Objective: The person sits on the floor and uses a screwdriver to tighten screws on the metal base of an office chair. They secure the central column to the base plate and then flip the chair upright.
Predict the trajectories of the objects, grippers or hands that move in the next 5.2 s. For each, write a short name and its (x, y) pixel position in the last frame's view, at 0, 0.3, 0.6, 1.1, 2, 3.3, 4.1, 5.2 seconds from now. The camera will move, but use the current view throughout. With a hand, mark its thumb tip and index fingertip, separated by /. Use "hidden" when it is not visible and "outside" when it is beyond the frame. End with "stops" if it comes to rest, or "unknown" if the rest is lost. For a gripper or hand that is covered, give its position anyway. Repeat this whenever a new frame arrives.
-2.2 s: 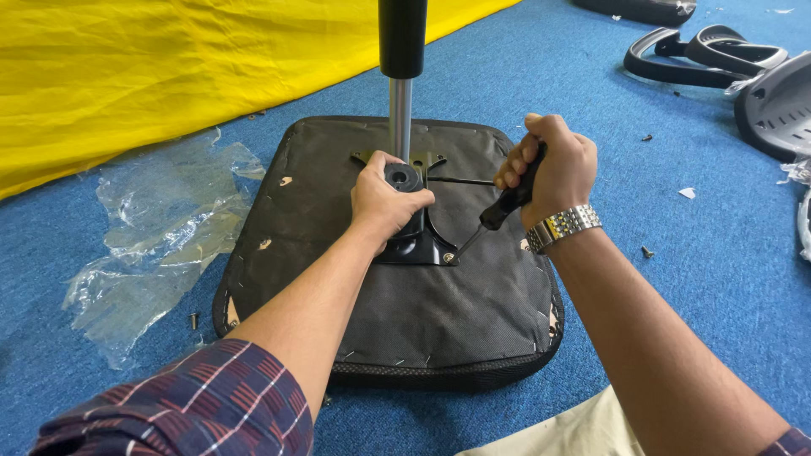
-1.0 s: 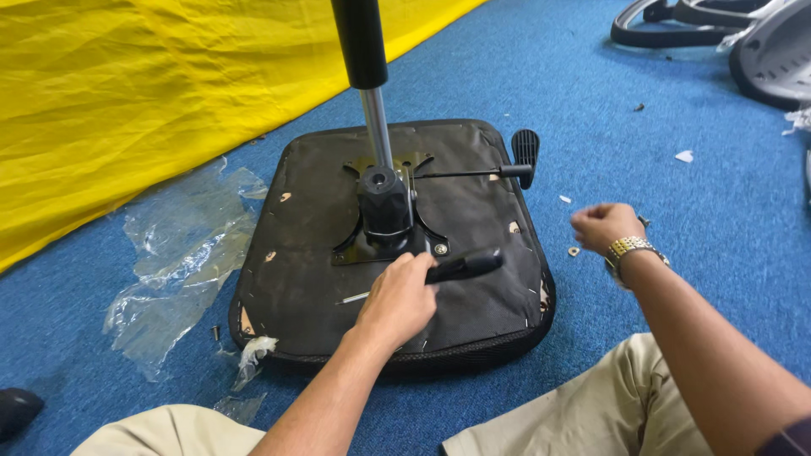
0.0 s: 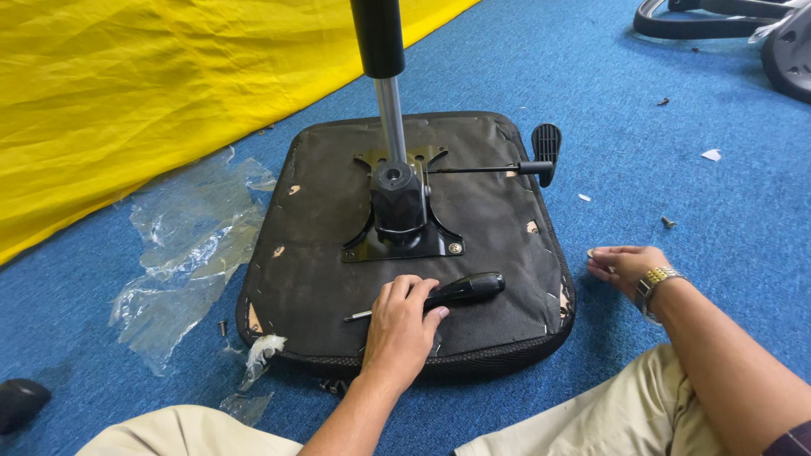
black-handled screwdriver: (444, 295) (442, 295) (440, 295) (439, 310) (432, 317) (356, 331) stops
small metal washer: (590, 253) (590, 253) (591, 255) hidden hidden (500, 265) (475, 283) (444, 300)
metal screw: hidden hidden hidden hidden hidden (504, 265) (493, 270) (449, 299)
left hand: (447, 310)/(434, 282) (445, 311)/(435, 283) (445, 310)/(434, 285) (444, 319)/(437, 281) (443, 329)/(431, 288) (500, 267)/(501, 265) (472, 280)/(475, 280) (440, 299)/(449, 300)
right hand: (600, 249)/(595, 251) (609, 249)/(607, 250) (590, 257)/(594, 254) (574, 277)/(575, 281) (570, 286)/(570, 280) (515, 261)/(502, 258) (494, 255)/(493, 256) (448, 309)/(450, 300)

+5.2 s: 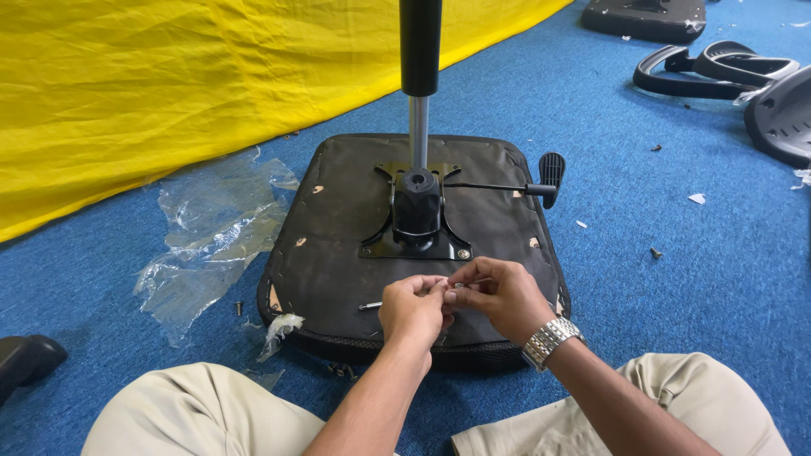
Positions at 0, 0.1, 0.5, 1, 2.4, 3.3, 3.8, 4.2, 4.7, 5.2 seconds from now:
small metal washer: (447, 285) (437, 280) (400, 261) (365, 243) (366, 240) (362, 238) (360, 238) (362, 239) (358, 235) (355, 235)
metal screw: (451, 285) (441, 286) (423, 279) (364, 244) (366, 240) (362, 238) (360, 238) (362, 239) (358, 235) (355, 235)
left hand: (444, 283)/(451, 285) (439, 284)/(447, 286) (418, 277)/(429, 280) (333, 263)/(342, 253) (359, 247)/(360, 235) (363, 243)/(359, 238) stops
right hand: (450, 293)/(452, 287) (447, 288)/(442, 286) (428, 276)/(425, 277) (374, 231)/(373, 231) (368, 229)/(377, 234) (431, 143)/(436, 151) unknown

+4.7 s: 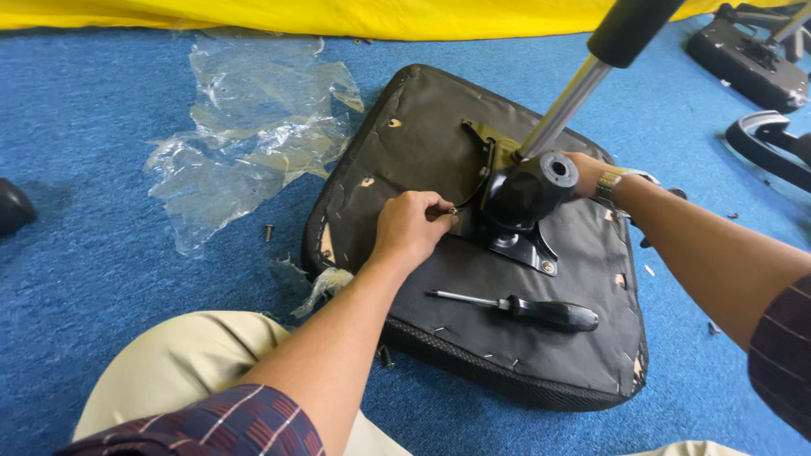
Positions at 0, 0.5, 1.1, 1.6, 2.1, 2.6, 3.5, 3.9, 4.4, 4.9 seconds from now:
right hand: (537, 169)/(541, 165) (565, 187)/(574, 196) (568, 195)/(566, 198) (602, 214)/(607, 208) (554, 337)/(561, 298) (545, 127)/(548, 121) (569, 183)/(583, 204) (568, 181)/(583, 203) (567, 180)/(584, 202) (595, 196)/(615, 186)

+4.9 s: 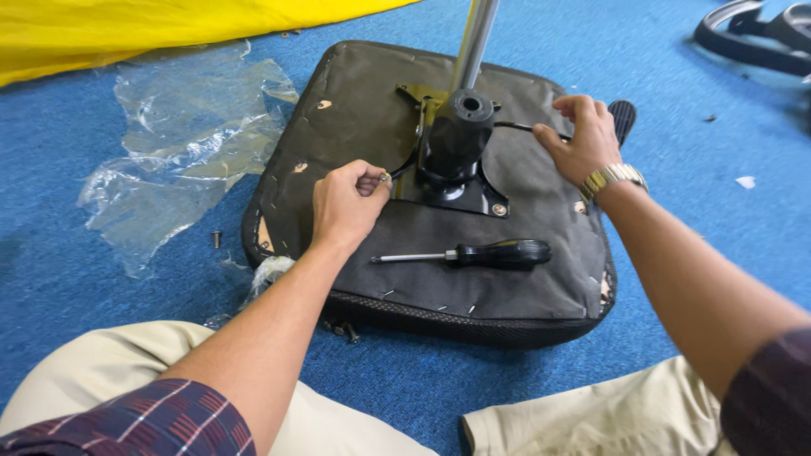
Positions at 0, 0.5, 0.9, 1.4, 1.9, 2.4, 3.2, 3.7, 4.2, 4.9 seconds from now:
black-handled screwdriver: (471, 255) (476, 255) (477, 116) (428, 96) (418, 93) (405, 95) (378, 94) (381, 92) (386, 88) (376, 87)
right hand: (533, 130)/(553, 115) (492, 261)/(500, 242) (500, 138)/(536, 106) (426, 91)/(457, 36) (412, 84)/(438, 32) (401, 81)/(412, 25) (340, 64)/(373, 26) (353, 60)/(367, 26) (356, 60)/(361, 18) (359, 70)/(342, 30)

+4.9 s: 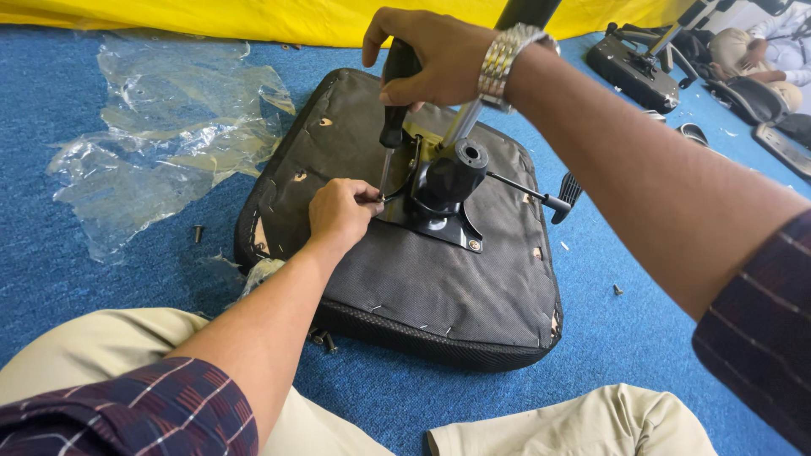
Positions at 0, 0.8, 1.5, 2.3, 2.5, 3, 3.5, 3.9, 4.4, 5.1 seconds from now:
black-handled screwdriver: (394, 117) (409, 124) (401, 118) (408, 126) (407, 128) (416, 120) (394, 128) (403, 111) (408, 121) (407, 120)
left hand: (380, 206)/(377, 197) (376, 205)/(376, 196) (386, 206)/(381, 197) (384, 202)/(381, 195) (382, 201)/(381, 194) (388, 190)/(392, 167) (411, 152)/(406, 141) (420, 132)/(422, 124) (413, 148)/(421, 130) (418, 146)/(417, 126)
right hand: (385, 99)/(374, 62) (398, 97)/(417, 80) (380, 90)/(396, 69) (389, 95)/(436, 83) (382, 97)/(435, 90) (386, 84)/(436, 85) (386, 98)/(399, 66) (394, 106)/(392, 67) (394, 108)/(412, 86) (397, 96)/(406, 76)

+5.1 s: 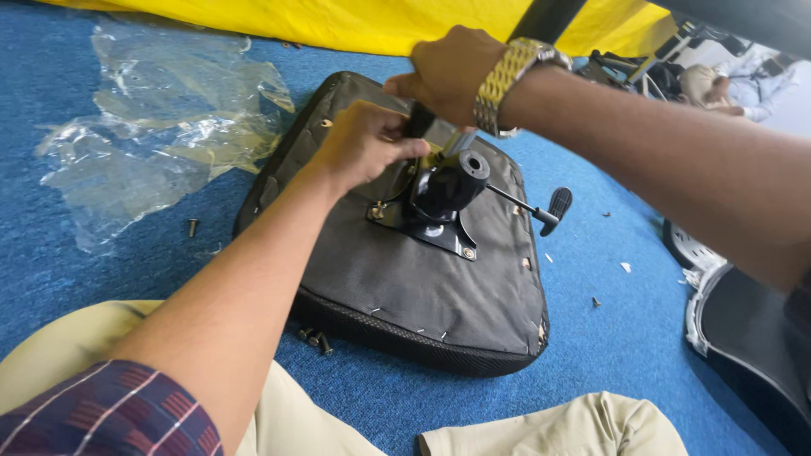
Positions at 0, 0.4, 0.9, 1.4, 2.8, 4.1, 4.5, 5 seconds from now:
left hand: (426, 150)/(425, 130) (423, 156)/(416, 144) (427, 151)/(419, 141) (425, 149)/(418, 139) (422, 146)/(419, 131) (439, 151)/(425, 142) (436, 149)/(426, 131) (435, 154)/(425, 139)
right hand: (410, 99)/(418, 81) (412, 102)/(441, 87) (404, 104)/(441, 84) (403, 113)/(437, 82) (415, 106)/(428, 81) (412, 99)/(444, 100) (414, 110)/(455, 121) (408, 119)/(455, 119)

